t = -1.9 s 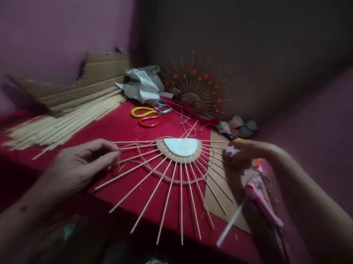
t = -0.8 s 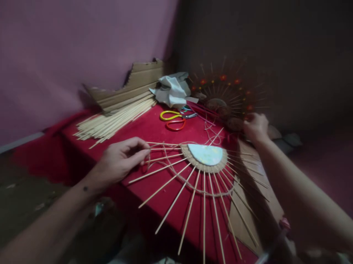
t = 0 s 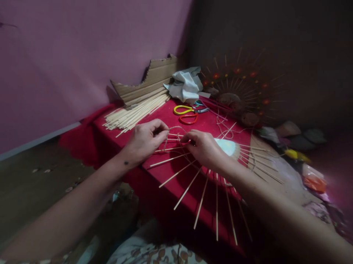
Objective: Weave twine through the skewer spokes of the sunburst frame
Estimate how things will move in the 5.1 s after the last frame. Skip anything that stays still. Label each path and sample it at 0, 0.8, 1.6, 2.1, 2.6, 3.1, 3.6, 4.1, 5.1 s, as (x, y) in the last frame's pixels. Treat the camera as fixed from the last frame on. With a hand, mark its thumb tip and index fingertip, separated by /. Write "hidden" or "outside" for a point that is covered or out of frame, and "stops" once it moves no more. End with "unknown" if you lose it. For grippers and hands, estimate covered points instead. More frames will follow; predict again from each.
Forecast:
skewer sunburst frame with white half-disc: (225, 155) (225, 154) (221, 152) (218, 153) (217, 153) (217, 153) stops
strand of jute twine: (176, 128) (180, 115) (164, 126) (161, 130) (155, 137) (154, 156) (159, 135) (170, 129) (164, 136)
left hand: (168, 133)/(168, 135) (177, 121)/(175, 122) (157, 132)/(158, 131) (158, 139)/(153, 134) (142, 146)/(138, 134) (137, 165)/(141, 152) (146, 138)/(150, 128) (160, 132)/(164, 125) (153, 136)/(157, 125)
right hand: (189, 145)/(180, 145) (190, 148)/(181, 148) (181, 150)/(178, 148) (182, 154)/(179, 153) (183, 154)/(180, 155) (184, 156)/(181, 158) (186, 161)/(185, 163) (184, 164)/(178, 161) (188, 164)/(180, 163)

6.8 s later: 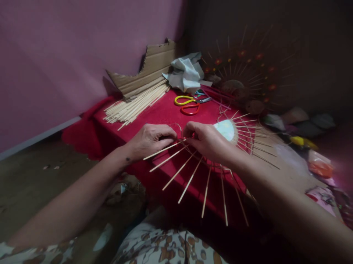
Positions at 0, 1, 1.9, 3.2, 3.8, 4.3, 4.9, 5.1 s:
strand of jute twine: (179, 129) (174, 134) (163, 146) (171, 156) (168, 156) (169, 156) (168, 157) (166, 153)
left hand: (173, 139)/(176, 142) (172, 148)/(176, 151) (149, 155)/(151, 157) (168, 160)/(169, 160) (183, 135)/(182, 138) (182, 134)/(182, 138) (182, 135)/(181, 139) (181, 135)/(182, 136)
right hand: (190, 140)/(185, 140) (190, 134)/(181, 139) (193, 132)/(186, 133) (194, 134)/(186, 134) (194, 134)/(185, 135) (194, 135)/(185, 136) (188, 135)/(186, 136) (189, 134)/(186, 134)

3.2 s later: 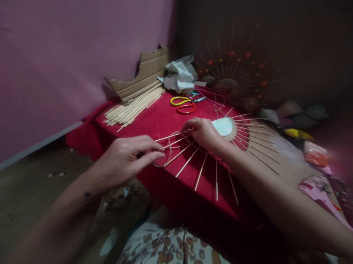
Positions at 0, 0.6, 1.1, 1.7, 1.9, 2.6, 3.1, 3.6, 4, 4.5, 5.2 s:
left hand: (163, 154)/(165, 155) (178, 133)/(178, 136) (178, 132)/(178, 136) (177, 133)/(177, 137) (176, 133)/(178, 134) (165, 165)/(165, 162) (162, 142)/(163, 144) (177, 133)/(179, 134) (177, 135)/(177, 138) (176, 134)/(179, 134) (179, 134)/(179, 132)
right hand: (189, 131)/(182, 132) (189, 131)/(181, 133) (189, 132)/(181, 134) (183, 133)/(181, 134) (184, 131)/(181, 131) (182, 131)/(181, 131) (186, 133)/(181, 134) (188, 134)/(181, 135) (188, 137)/(180, 137) (188, 137)/(180, 139) (191, 138)/(185, 139)

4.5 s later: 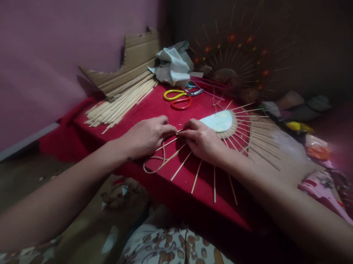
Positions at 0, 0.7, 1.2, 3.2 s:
skewer sunburst frame with white half-disc: (218, 131) (218, 130) (215, 132) (212, 127)
pink hot glue gun: (323, 191) (323, 191) (333, 196) (210, 138)
left hand: (171, 134)/(175, 133) (175, 133)/(175, 130) (182, 129)/(177, 129) (173, 132)/(172, 136)
right hand: (185, 136)/(177, 138) (189, 138)/(182, 139) (338, 210)/(338, 186) (204, 152)/(209, 156)

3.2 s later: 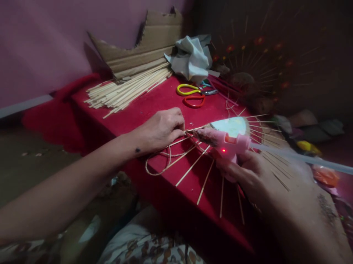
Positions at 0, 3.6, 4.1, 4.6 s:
skewer sunburst frame with white half-disc: (229, 132) (231, 141) (231, 139) (228, 138)
strand of jute twine: (163, 160) (162, 166) (162, 158) (158, 154)
left hand: (184, 131)/(181, 135) (181, 138)/(179, 140) (182, 129)/(186, 126) (188, 126)/(182, 127)

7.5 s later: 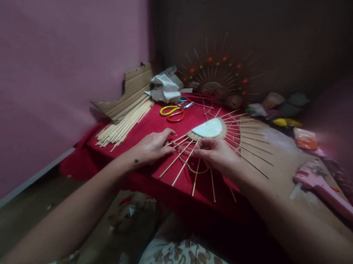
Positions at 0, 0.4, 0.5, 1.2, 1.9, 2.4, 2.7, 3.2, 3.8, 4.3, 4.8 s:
strand of jute twine: (190, 160) (189, 157) (189, 157) (191, 153) (186, 157) (175, 163) (176, 163) (176, 159) (192, 151) (196, 151) (197, 153)
left hand: (175, 148)/(175, 136) (178, 146)/(179, 144) (178, 142)/(179, 146) (186, 145)/(182, 149) (185, 148)/(182, 149) (183, 141)/(179, 148) (183, 141)/(179, 148) (182, 151)/(184, 148) (180, 149)/(181, 149) (185, 149)/(183, 137) (190, 153)/(189, 145)
right hand: (191, 152)/(196, 153) (189, 154)/(194, 157) (190, 158)/(192, 160) (197, 150)/(201, 155) (167, 187)/(165, 193) (185, 185)/(181, 189) (191, 183)/(187, 188) (166, 188)/(166, 194) (209, 143)/(207, 148) (213, 143)/(212, 147) (205, 151)/(202, 154)

